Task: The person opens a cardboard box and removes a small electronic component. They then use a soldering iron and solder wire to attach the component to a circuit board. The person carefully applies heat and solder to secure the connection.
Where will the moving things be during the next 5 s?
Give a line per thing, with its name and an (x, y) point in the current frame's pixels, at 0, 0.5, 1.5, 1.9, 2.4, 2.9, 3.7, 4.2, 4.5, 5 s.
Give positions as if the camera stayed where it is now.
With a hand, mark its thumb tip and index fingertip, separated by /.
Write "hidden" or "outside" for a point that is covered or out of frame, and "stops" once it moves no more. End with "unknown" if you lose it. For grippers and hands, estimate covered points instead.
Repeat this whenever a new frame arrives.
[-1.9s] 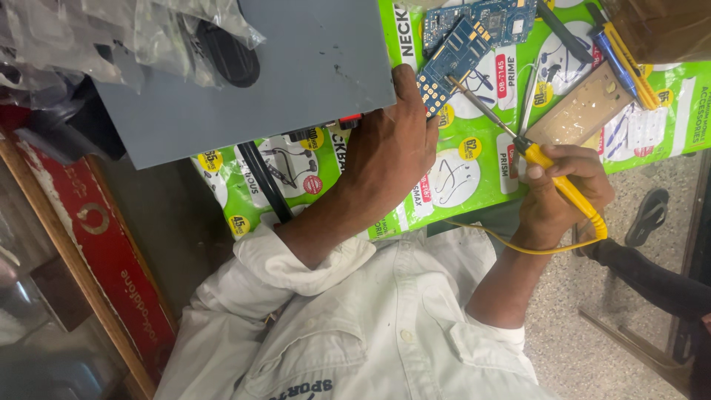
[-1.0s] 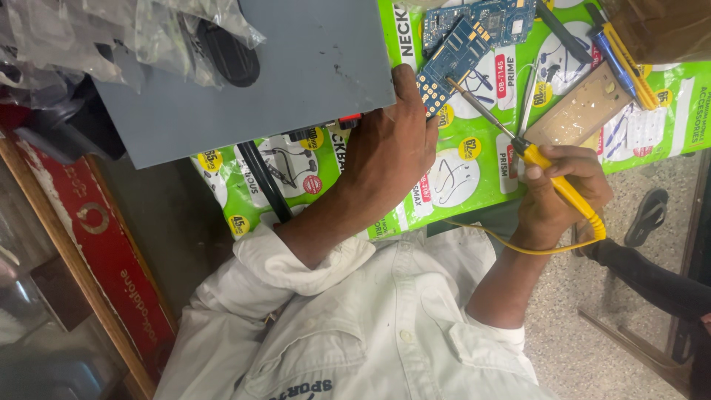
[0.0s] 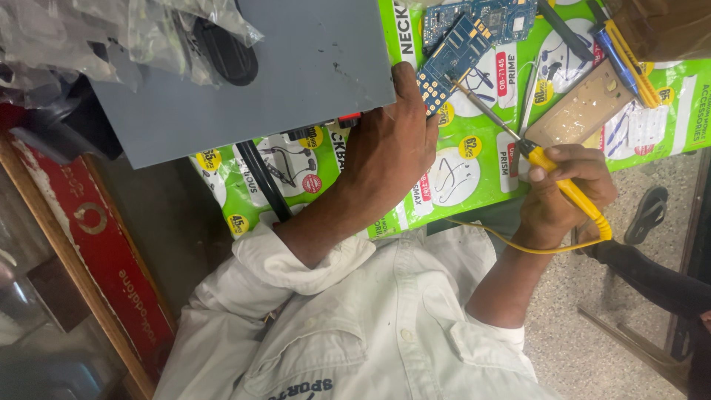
yellow soldering iron: (539, 158) (540, 159) (540, 161) (541, 162) (577, 157) (583, 160) stops
blue circuit board with gold pads: (454, 60) (455, 60) (455, 60) (456, 60) (468, 82) (477, 81) stops
left hand: (437, 116)/(409, 87) (438, 117)/(408, 84) (438, 116)/(410, 88) (438, 117)/(410, 87) (441, 129)/(416, 100) (449, 92)/(431, 21) (376, 174)/(392, 151) (443, 160)/(474, 136) (419, 141)/(457, 110) (458, 165)/(479, 121)
right hand: (535, 167)/(556, 170) (536, 168)/(559, 171) (538, 169)/(559, 174) (540, 168)/(561, 175) (588, 173)/(601, 172) (599, 171)/(608, 171) stops

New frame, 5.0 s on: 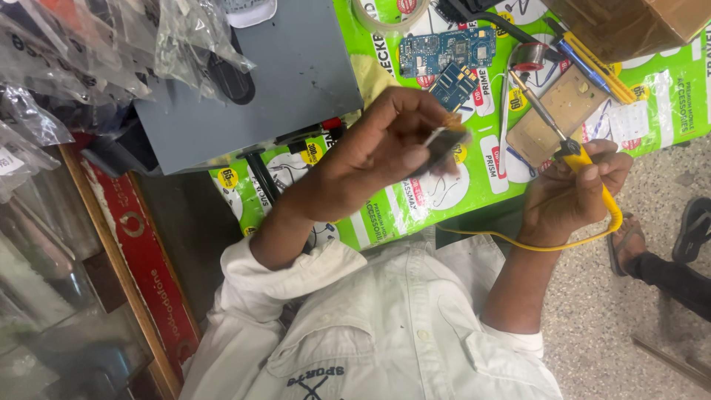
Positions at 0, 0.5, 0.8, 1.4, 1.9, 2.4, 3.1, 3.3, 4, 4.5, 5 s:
yellow soldering iron: (578, 159) (576, 159) (578, 159) (550, 126) (498, 95) (480, 97) (472, 88) (464, 80) (457, 68) (457, 69) (458, 74)
small LCD screen with orange ribbon: (435, 151) (426, 131) (423, 126) (416, 144) (431, 132) (421, 132) (413, 128) (400, 123) (394, 114) stops
left hand: (425, 155)/(442, 118) (433, 154)/(445, 123) (428, 152)/(438, 122) (422, 164)/(420, 126) (413, 132)/(450, 95) (463, 172)/(452, 127) (452, 164)/(442, 134) (439, 154)/(428, 122) (433, 144)/(425, 114) (432, 142)/(423, 115) (434, 146)/(423, 120)
right hand: (595, 167)/(602, 169) (595, 167)/(604, 168) (598, 168)/(605, 169) (538, 143)/(567, 150) (479, 122)/(490, 116) (453, 138)/(474, 123) (475, 141)/(493, 150) (558, 183)/(575, 192) (493, 136)/(510, 119) (482, 142)/(504, 123) (513, 143)/(556, 123)

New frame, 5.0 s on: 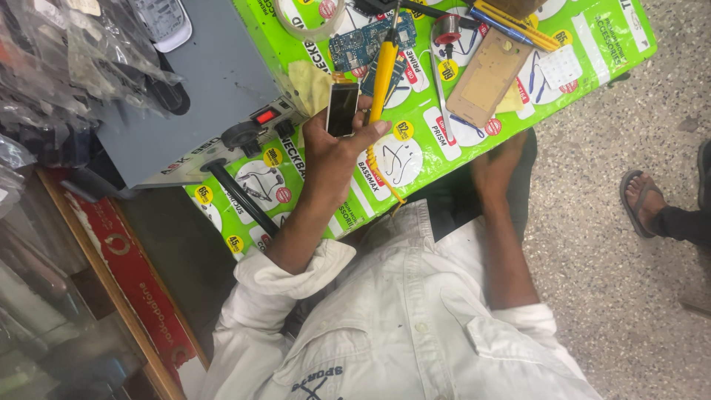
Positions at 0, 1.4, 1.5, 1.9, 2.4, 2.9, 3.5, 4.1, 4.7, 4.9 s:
yellow soldering iron: (388, 58) (455, 74) (473, 74) (486, 99) (380, 111) (361, 127) (384, 144) (389, 140) stops
small LCD screen with orange ribbon: (342, 109) (390, 131) (384, 118) (397, 137) (395, 137) (392, 138) (387, 156) stops
left hand: (383, 128)/(370, 107) (407, 138)/(401, 119) (396, 129)/(386, 103) (415, 171)/(386, 109) (387, 144)/(381, 120) (378, 149)/(363, 142) (401, 170)/(374, 148) (395, 162)/(379, 146) stops
right hand: (467, 115)/(502, 88) (443, 112)/(514, 91) (464, 112)/(537, 98) (475, 127)/(550, 116) (391, 146)/(434, 135) (431, 150)/(469, 134) (408, 149)/(432, 125) (417, 161)/(403, 141) (424, 158)/(411, 142) (424, 158)/(409, 143)

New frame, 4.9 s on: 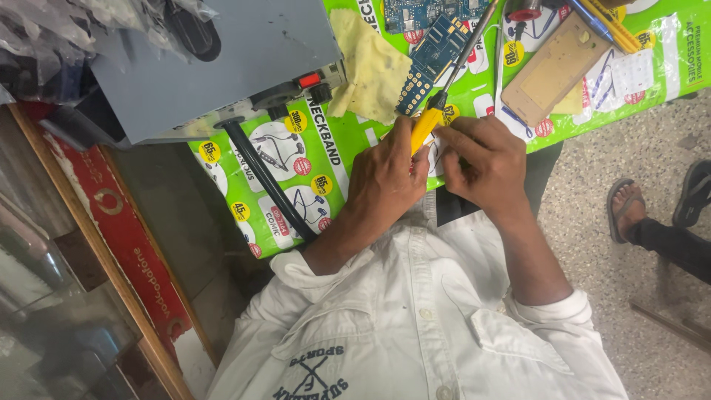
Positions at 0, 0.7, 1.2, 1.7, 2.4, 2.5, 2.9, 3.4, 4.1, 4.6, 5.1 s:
yellow soldering iron: (428, 121) (426, 122) (456, 133) (511, 158) (692, 186) (697, 188) (674, 176) (636, 132) (579, 111) (568, 114) (559, 120)
small LCD screen with orange ribbon: (427, 140) (426, 140) (410, 139) stops
red spool of solder wire: (523, 9) (523, 9) (523, 9) (523, 9) (523, 9) (523, 9) hidden hidden (398, 68) (400, 67) hidden
left hand: (428, 148)/(413, 128) (427, 151)/(413, 129) (457, 170)/(454, 162) (496, 229)/(493, 172) (440, 181)/(445, 151) (434, 165)/(431, 129) unknown
right hand: (457, 147)/(445, 129) (496, 191)/(503, 173) (461, 189)/(507, 200) (501, 187)/(515, 179) (690, 241)/(702, 207) (693, 241)/(710, 200) (680, 214)/(683, 185) (667, 154)/(643, 143) (612, 117)/(596, 119) (603, 128)/(584, 116) (591, 116)/(572, 123)

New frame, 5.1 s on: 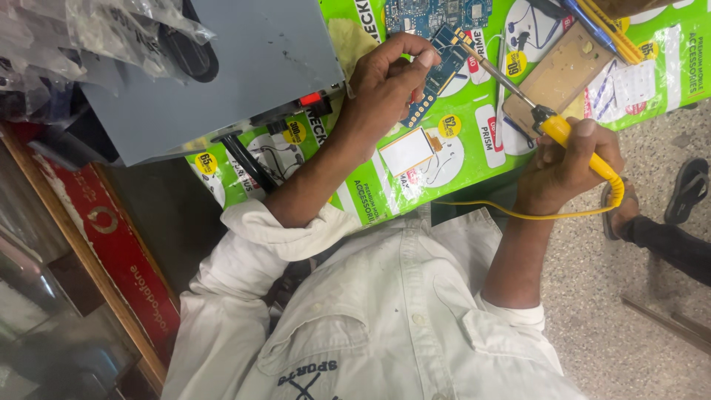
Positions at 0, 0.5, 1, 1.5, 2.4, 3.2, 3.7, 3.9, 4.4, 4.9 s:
yellow soldering iron: (558, 129) (559, 129) (558, 131) (558, 130) (578, 130) (548, 135) (558, 134) (563, 128) (560, 138) (543, 153)
small LCD screen with orange ribbon: (407, 151) (407, 151) (407, 151) (407, 151) (407, 151) (382, 154) (382, 159) (395, 137) (403, 99) (408, 104)
left hand: (434, 54)/(440, 61) (437, 57)/(440, 62) (436, 58)/(439, 65) (434, 60)/(441, 67) (440, 93)/(422, 25) (401, 175)/(396, 148) (402, 174)/(393, 142) (417, 150)/(400, 123) (422, 122)/(413, 90) (425, 121)/(415, 85)
right hand: (590, 126)/(571, 132) (595, 126)/(574, 132) (595, 126)/(574, 132) (595, 126)/(573, 130) (621, 132)/(592, 134) (568, 144)/(575, 130) (579, 145)/(580, 133) (581, 145)/(584, 124) (560, 148)/(582, 140) (547, 157)/(562, 148)

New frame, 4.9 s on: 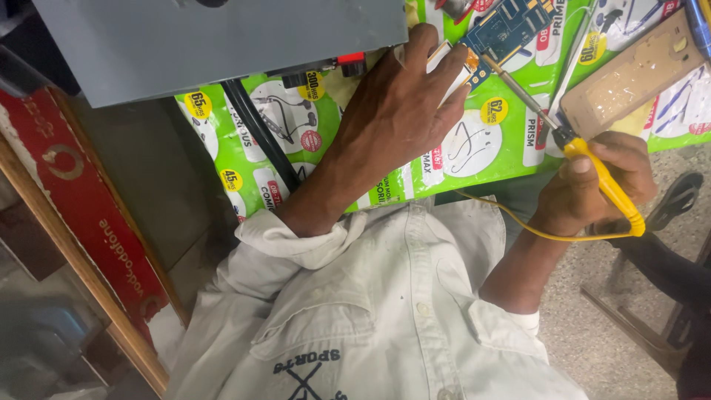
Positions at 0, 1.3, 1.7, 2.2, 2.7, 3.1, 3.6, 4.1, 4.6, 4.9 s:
right hand: (581, 157)/(599, 149) (560, 147)/(585, 144) (580, 157)/(597, 146) (575, 155)/(591, 146) (583, 158)/(596, 149) (583, 157)/(594, 149) (582, 160)/(593, 148) (583, 160)/(596, 147) stops

